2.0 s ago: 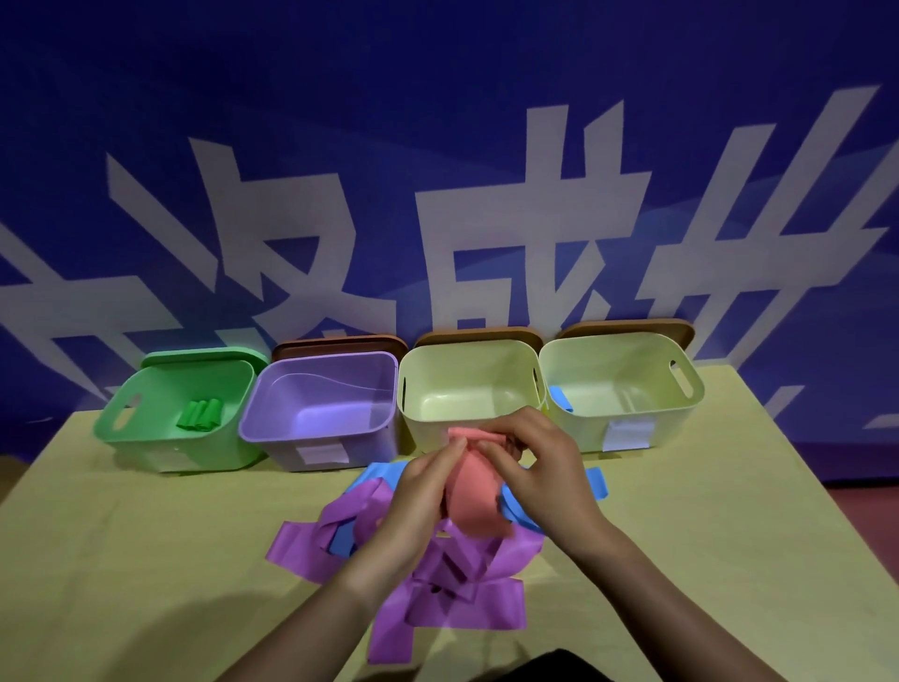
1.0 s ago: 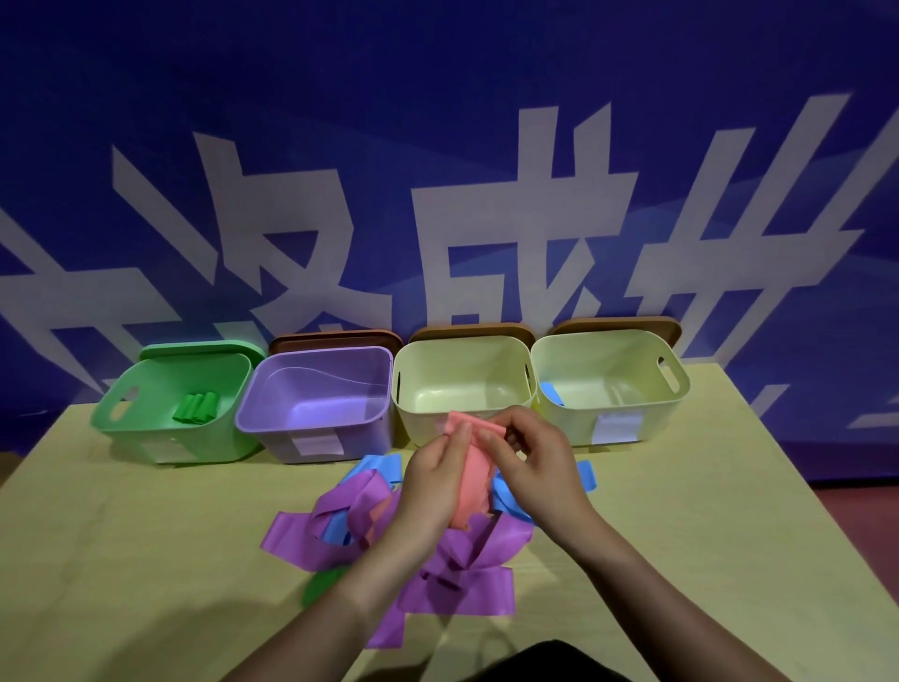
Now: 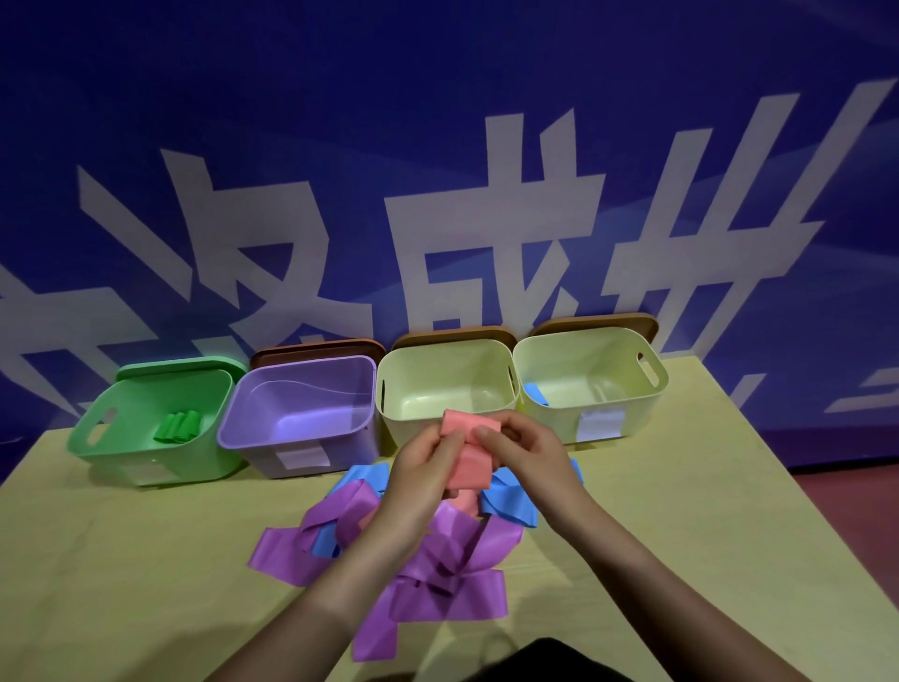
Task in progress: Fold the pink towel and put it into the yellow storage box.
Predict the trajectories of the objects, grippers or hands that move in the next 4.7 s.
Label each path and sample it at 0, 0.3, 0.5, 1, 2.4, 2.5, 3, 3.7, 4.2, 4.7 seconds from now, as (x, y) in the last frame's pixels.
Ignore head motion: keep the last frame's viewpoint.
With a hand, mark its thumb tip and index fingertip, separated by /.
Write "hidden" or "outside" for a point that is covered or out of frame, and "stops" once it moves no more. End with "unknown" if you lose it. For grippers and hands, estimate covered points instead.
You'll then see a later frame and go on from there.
pink towel (elastic band): (471, 450) (477, 450) (481, 453) (482, 454) (470, 448) (469, 448) (458, 429) (448, 428) (426, 408) (414, 381)
left hand: (458, 431)/(476, 433) (465, 428)/(476, 446) (463, 425)/(481, 445) (470, 427)/(472, 462) (457, 442)/(462, 450) (453, 442)/(463, 446) (444, 434)/(459, 430) (436, 423)/(445, 415) (421, 408)/(433, 407) (413, 395)/(415, 390)
right hand: (476, 431)/(470, 428) (482, 434)/(484, 438) (484, 437)/(490, 440) (483, 435)/(499, 449) (475, 449)/(472, 441) (476, 449)/(472, 440) (462, 424)/(472, 429) (454, 439)/(453, 425) (439, 420)/(438, 419) (424, 388)/(418, 380)

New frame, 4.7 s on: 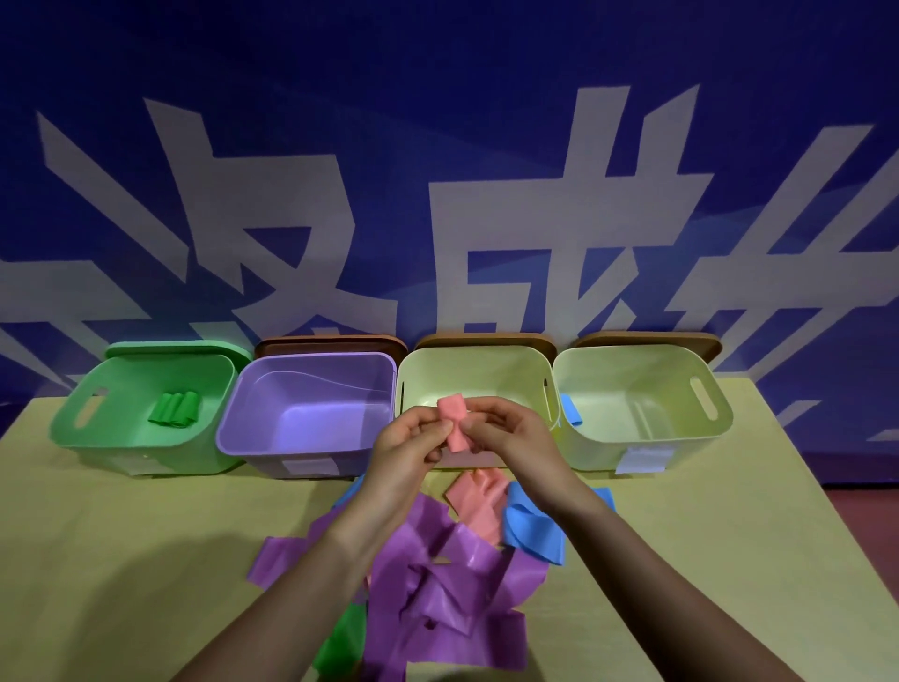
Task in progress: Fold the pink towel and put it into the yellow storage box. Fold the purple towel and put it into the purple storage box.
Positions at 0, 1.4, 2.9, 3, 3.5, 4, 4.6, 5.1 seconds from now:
pink towel (elastic band): (454, 422) (419, 405) (423, 413) stops
purple towel (elastic band): (478, 555) (478, 555) (478, 555) (478, 555) (453, 549) (500, 524) (466, 454) (491, 520)
left hand: (445, 427)/(450, 425) (392, 385)/(392, 363) (384, 402)/(393, 386) (389, 436)/(401, 423) (415, 578)/(418, 570) (475, 477)/(484, 485) (425, 434)/(433, 452) (445, 474)/(478, 492)
right hand: (462, 425)/(454, 412) (418, 408)/(426, 413) (421, 412)/(419, 428) (425, 460)/(423, 477) (478, 611)/(483, 591) (507, 497)/(515, 508) (507, 483)/(500, 489) (478, 467)/(465, 470)

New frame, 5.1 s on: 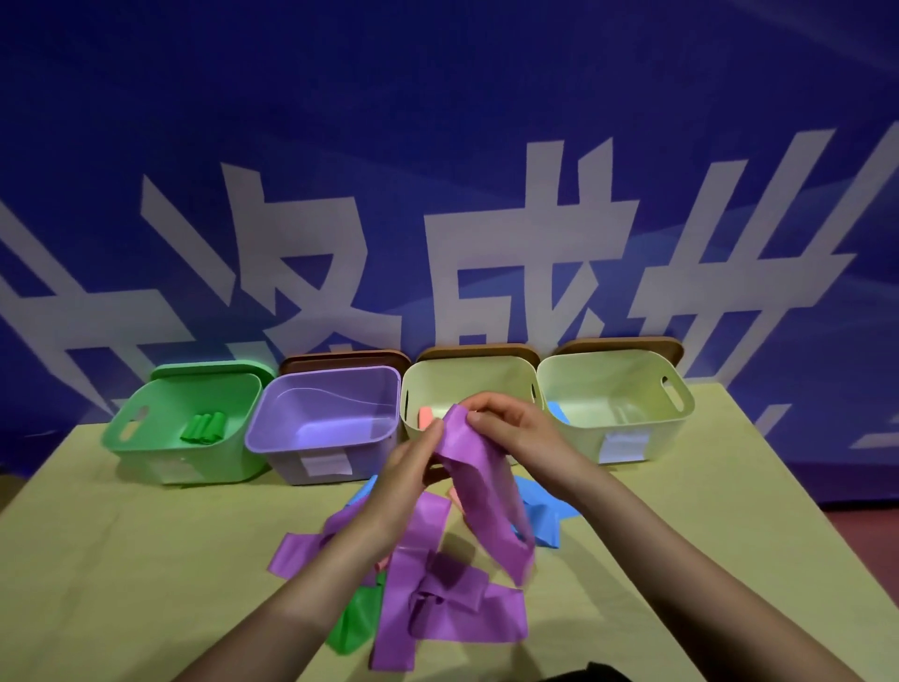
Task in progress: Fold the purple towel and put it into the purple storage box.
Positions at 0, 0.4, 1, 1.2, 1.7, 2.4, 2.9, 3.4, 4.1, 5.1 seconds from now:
purple towel (elastic band): (485, 485) (485, 462) (505, 449) (529, 461) (494, 416) (496, 408) (443, 433) (487, 426) (527, 426) (494, 438)
left hand: (441, 422)/(467, 436) (461, 423)/(476, 421) (488, 456)/(500, 443) (507, 447)/(495, 470) (441, 391)/(469, 391) (473, 425)/(494, 413) (374, 362)/(396, 356) (399, 432)/(409, 431) (483, 391)/(508, 405) (482, 376)/(481, 373)
right hand: (466, 415)/(455, 415) (483, 418)/(485, 418) (534, 381)/(533, 382) (549, 361)/(548, 361) (546, 398)/(548, 403) (586, 371)/(587, 376) (544, 439)/(559, 464) (584, 373)/(577, 370) (521, 373)/(509, 362) (498, 393)/(506, 414)

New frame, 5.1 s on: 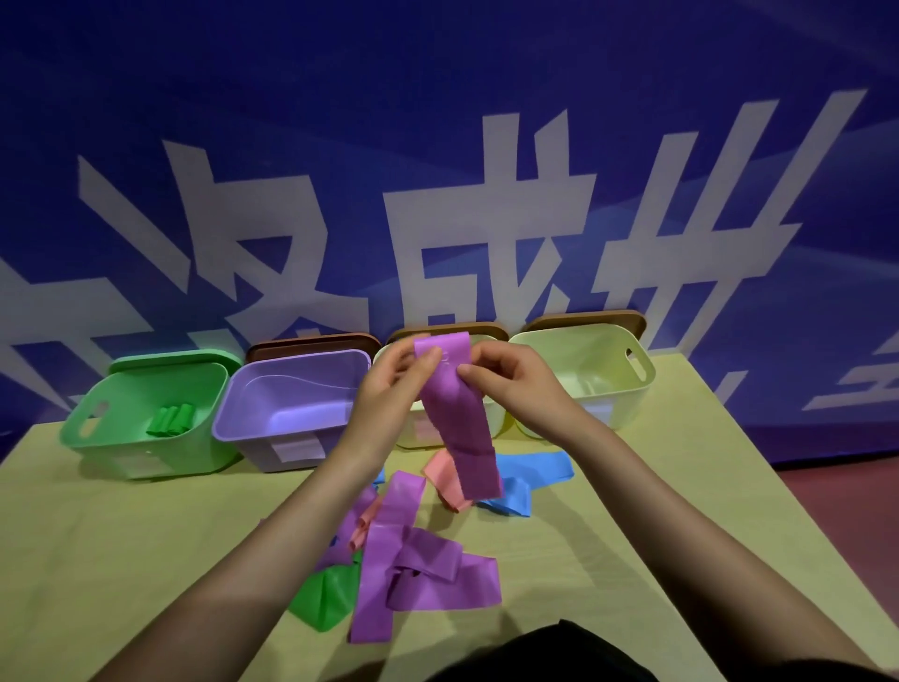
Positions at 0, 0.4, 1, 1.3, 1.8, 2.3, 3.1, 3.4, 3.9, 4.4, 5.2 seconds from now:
purple towel (elastic band): (458, 412) (431, 384) (476, 444) (464, 413) (418, 404) (387, 391) (422, 444) (432, 423) (453, 442) (450, 405) (455, 446)
left hand: (441, 351)/(441, 348) (408, 324)/(420, 341) (432, 384)/(445, 407) (431, 358)/(441, 393) (351, 314)/(368, 333) (286, 312)/(315, 299) (388, 344)/(417, 326) (403, 347)/(404, 350) (426, 366)/(451, 369) (431, 365)/(458, 374) (434, 365)/(459, 369)
right hand: (458, 367)/(466, 387) (449, 416)/(450, 416) (448, 367)/(447, 372) (450, 375)/(459, 353) (422, 432)/(425, 439) (466, 464)/(471, 476) (425, 368)/(428, 369) (431, 362)/(435, 364) (452, 356)/(465, 362) (452, 358)/(458, 361) (479, 371)/(452, 368)

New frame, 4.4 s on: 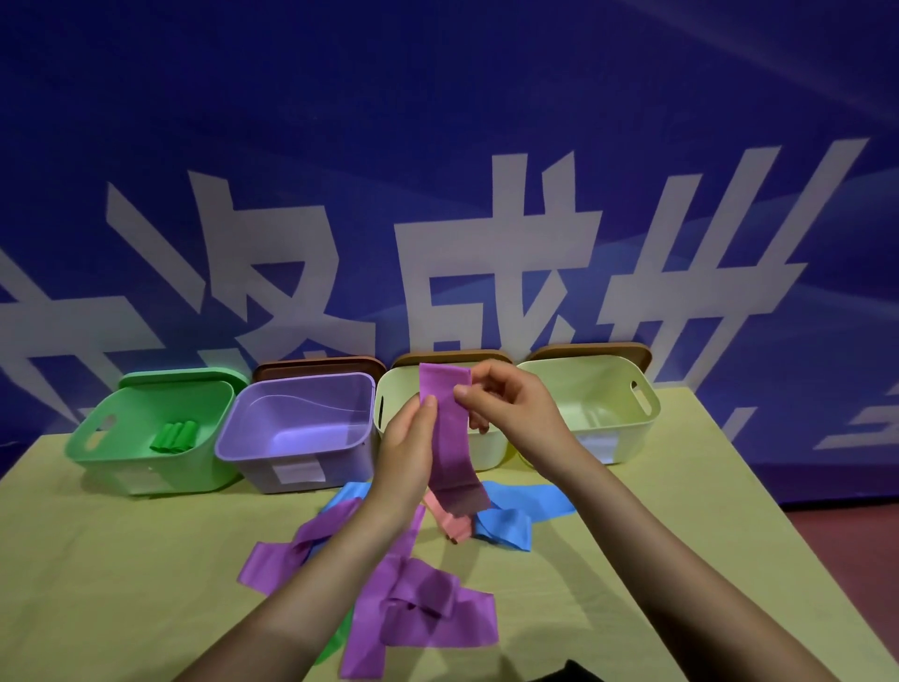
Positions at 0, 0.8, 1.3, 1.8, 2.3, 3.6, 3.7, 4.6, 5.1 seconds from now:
purple towel (elastic band): (451, 436) (454, 478) (446, 460) (442, 495) (443, 489) (445, 480) (448, 472) (445, 476) (448, 504)
left hand: (434, 395)/(460, 405) (436, 395)/(461, 400) (430, 402)/(460, 414) (423, 403)/(444, 419) (433, 435)/(458, 429) (437, 414)/(451, 421) (433, 419)/(454, 434) (441, 431)/(459, 426) (441, 445)/(463, 445)
right hand: (455, 389)/(460, 393) (481, 403)/(454, 399) (451, 416)/(458, 425) (446, 426)/(449, 430) (452, 424)/(440, 417) (460, 416)/(463, 427) (467, 408)/(468, 417) (456, 427)/(461, 438) (454, 453)/(470, 464)

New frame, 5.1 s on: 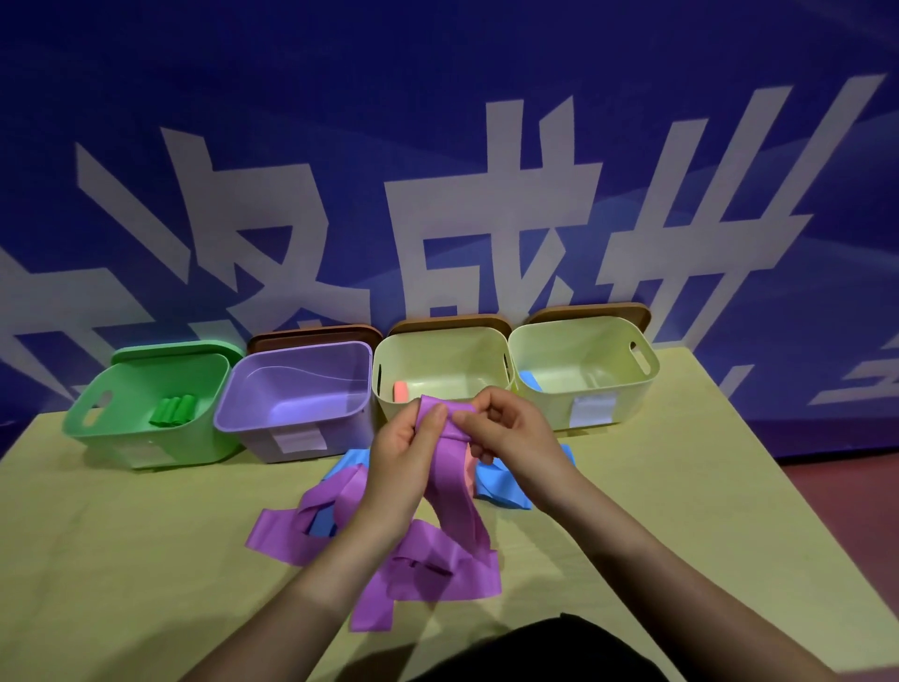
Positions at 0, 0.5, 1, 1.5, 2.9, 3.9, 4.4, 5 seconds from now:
purple towel (elastic band): (449, 464) (451, 455) (444, 465) (443, 473) (449, 434) (456, 439) (451, 443) (447, 443)
left hand: (441, 406)/(463, 406) (447, 410)/(461, 417) (442, 414)/(475, 433) (442, 419)/(472, 435) (438, 394)/(473, 397) (450, 409)/(460, 415) (444, 406)/(460, 414) (429, 415)/(466, 435)
right hand: (454, 415)/(470, 424) (454, 427)/(465, 429) (466, 430)/(452, 420) (471, 430)/(450, 420) (455, 407)/(449, 411) (461, 412)/(463, 423) (453, 421)/(450, 415) (463, 438)/(434, 412)

